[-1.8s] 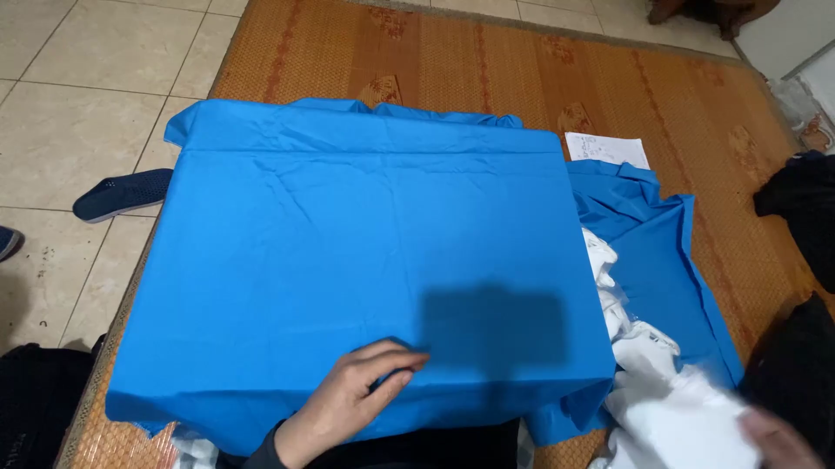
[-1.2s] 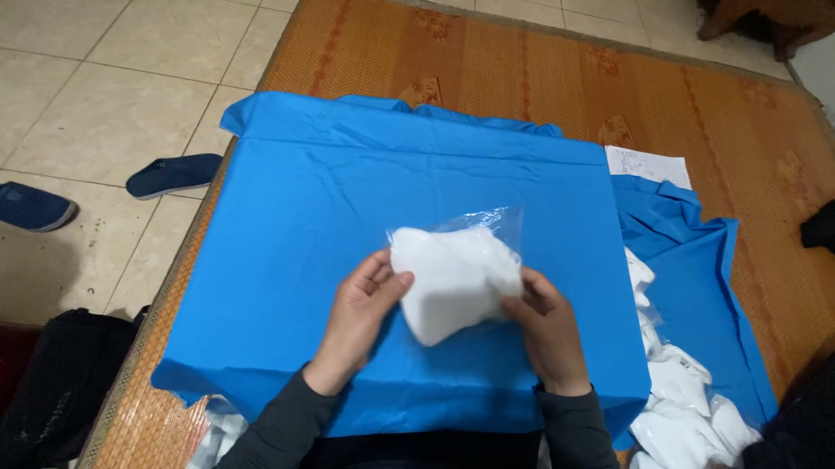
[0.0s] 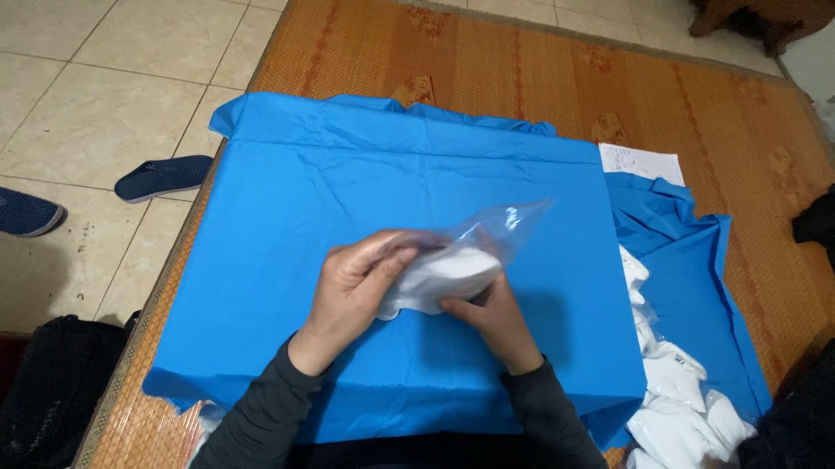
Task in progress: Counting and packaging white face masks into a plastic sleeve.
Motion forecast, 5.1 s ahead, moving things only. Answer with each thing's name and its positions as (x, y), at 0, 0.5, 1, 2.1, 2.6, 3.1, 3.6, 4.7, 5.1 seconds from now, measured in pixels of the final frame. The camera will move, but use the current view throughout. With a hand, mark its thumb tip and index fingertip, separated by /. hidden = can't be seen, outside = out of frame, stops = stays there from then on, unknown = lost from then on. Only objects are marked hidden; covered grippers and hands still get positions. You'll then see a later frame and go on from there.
clear plastic sleeve: (457, 254) (319, 181) (305, 159) stops
bundle of white face masks: (444, 278) (522, 256) (561, 235) (571, 240) stops
white face mask: hidden hidden hidden (556, 225) (461, 228) (454, 233) stops
left hand: (420, 250)/(431, 235) (290, 145)/(290, 136) (381, 207)/(363, 163) (430, 236)/(428, 211) (411, 229)/(413, 203) (400, 227)/(407, 223) (403, 229)/(403, 219) (403, 212)/(402, 213) (401, 221)/(400, 213)
right hand: (435, 310)/(471, 246) (542, 260)/(566, 226) (588, 239)/(608, 224) (596, 230)/(601, 222) (498, 240)/(507, 212) (488, 238)/(474, 232) (492, 239)/(482, 221) (579, 248)/(611, 219) (616, 230)/(625, 213)

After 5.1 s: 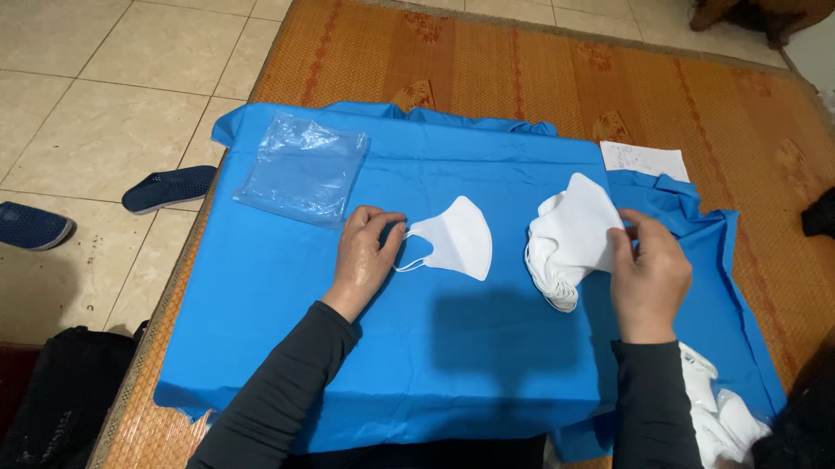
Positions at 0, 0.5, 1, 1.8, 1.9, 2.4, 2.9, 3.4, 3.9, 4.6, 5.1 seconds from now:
white face mask: (581, 224) (580, 227) (585, 227) (457, 236) (456, 236) (455, 237) (454, 238) (454, 238) (454, 238) hidden hidden
white face mask: hidden hidden hidden hidden hidden hidden hidden (580, 230) (511, 226) (454, 237) (454, 237)
left hand: (402, 227)/(401, 219) (402, 228)/(401, 218) (409, 230)/(407, 215) (404, 238)/(410, 221) (404, 240)/(409, 223) (396, 239)/(406, 229) (410, 232)/(402, 221) (409, 228)/(401, 220) (433, 250)/(426, 198) (405, 242)/(410, 224) (401, 239)/(405, 226)
right hand: (618, 232)/(626, 214) (617, 235)/(624, 220) (621, 239)/(631, 235) (489, 241)/(488, 218) (489, 242)/(483, 221) (493, 245)/(475, 232) (579, 238)/(592, 213) (597, 249)/(621, 233) (550, 242)/(561, 218) (487, 245)/(484, 218) (489, 246)/(479, 232)

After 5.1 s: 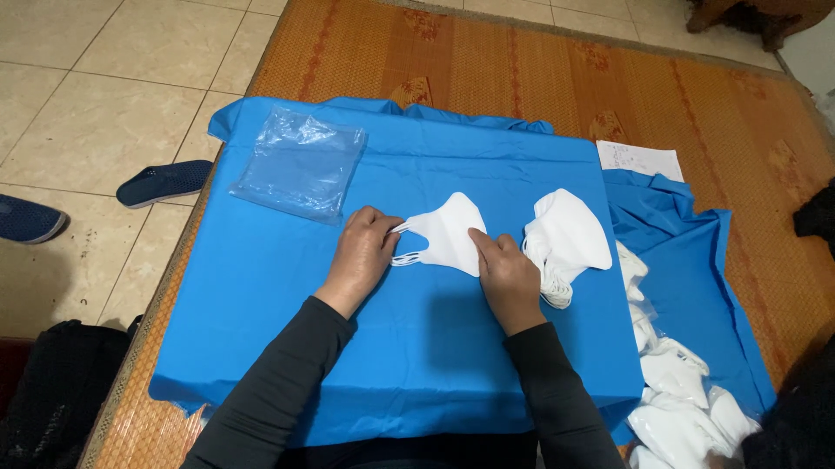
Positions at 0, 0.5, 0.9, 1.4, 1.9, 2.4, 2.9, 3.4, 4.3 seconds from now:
white face mask: hidden hidden (568, 226) (570, 224) (567, 223) (568, 224) (569, 225) (558, 220) (450, 233)
left hand: (396, 236)/(400, 223) (410, 227)/(399, 216) (407, 222)/(397, 215) (407, 222)/(395, 213) (408, 223)/(396, 213) (408, 225)/(395, 212) (413, 228)/(405, 212) (427, 244)/(421, 211) (397, 235)/(403, 219)
right hand: (484, 244)/(474, 230) (554, 236)/(563, 214) (569, 246)/(607, 224) (569, 250)/(610, 220) (569, 250)/(604, 217) (571, 248)/(607, 217) (585, 244)/(601, 218) (593, 233)/(603, 227) (480, 243)/(477, 224)

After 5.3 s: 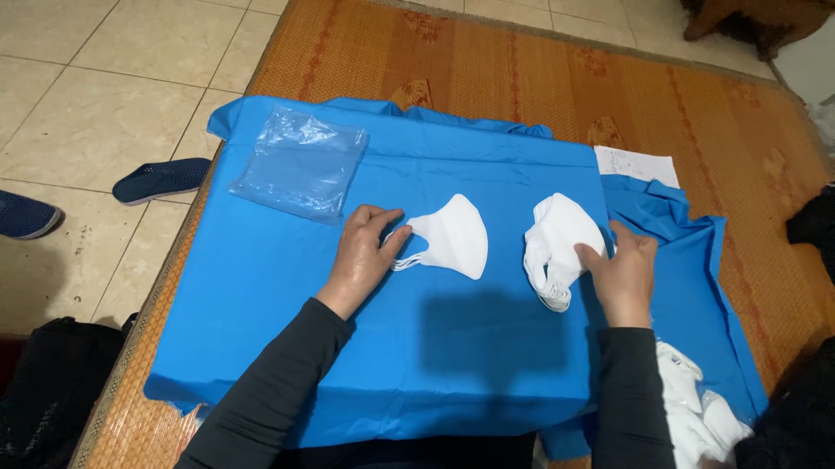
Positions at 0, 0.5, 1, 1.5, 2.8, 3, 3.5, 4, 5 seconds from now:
white face mask: (568, 233) (568, 229) (568, 229) (570, 236) (449, 234) stops
right hand: (578, 249)/(612, 227) (575, 251)/(608, 230) (575, 254)/(610, 224) (604, 244)/(610, 244) (484, 250)/(471, 236) (486, 250)/(471, 236) (547, 244)/(556, 220) (571, 254)/(609, 231) (606, 242)/(612, 226)

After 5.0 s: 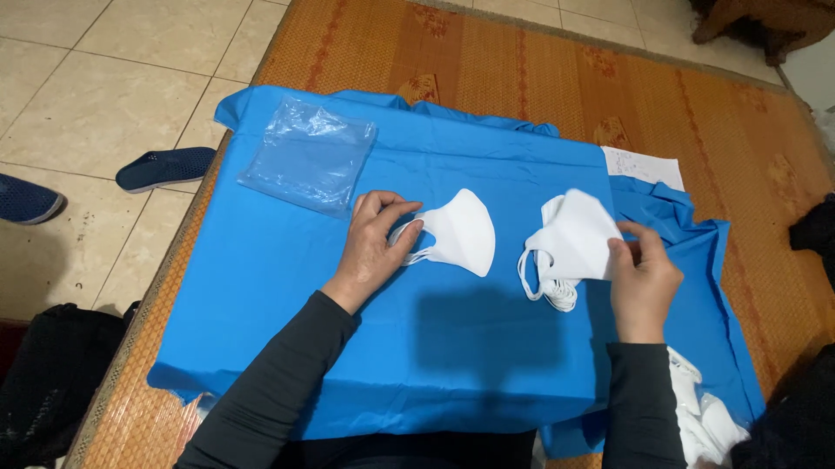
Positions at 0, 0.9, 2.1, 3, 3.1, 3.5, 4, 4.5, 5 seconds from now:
white face mask: (575, 238) (581, 232) (459, 231) (460, 231) (460, 231) (460, 231) hidden hidden hidden
white face mask: hidden hidden hidden (575, 235) (576, 234) (577, 240) (499, 228) (463, 229) (458, 232)
left hand: (420, 223)/(420, 207) (427, 230)/(430, 209) (403, 234)/(411, 218) (416, 214)/(402, 205) (416, 215)/(403, 204) (417, 219)/(407, 201) (442, 261)/(444, 207) (408, 227)/(417, 211) (404, 235)/(411, 216)
right hand: (616, 243)/(622, 227) (623, 246)/(631, 243) (493, 241)/(480, 226) (582, 261)/(615, 233) (582, 264)/(617, 235) (605, 254)/(618, 233) (548, 245)/(552, 222) (497, 241)/(493, 218) (493, 243)/(479, 224)

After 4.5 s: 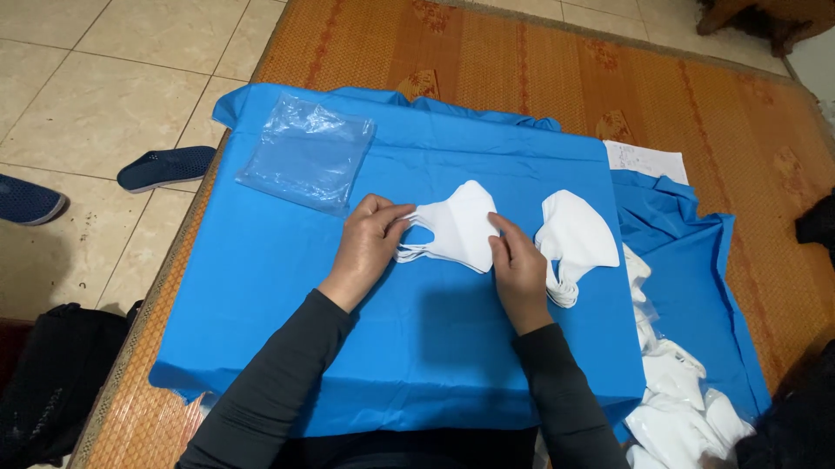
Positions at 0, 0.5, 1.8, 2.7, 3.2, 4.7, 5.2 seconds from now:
white face mask: (579, 231) (579, 231) (577, 228) (479, 215) (461, 224) stops
left hand: (406, 224)/(414, 207) (402, 232)/(409, 213) (412, 214)/(400, 204) (428, 239)/(415, 176) (407, 227)/(414, 208) (408, 211)/(401, 197) (408, 211)/(400, 196)
right hand: (495, 237)/(492, 214) (492, 239)/(478, 220) (580, 250)/(618, 223) (519, 240)/(527, 208) (492, 241)/(495, 215) (582, 251)/(623, 224) (584, 252)/(615, 227)

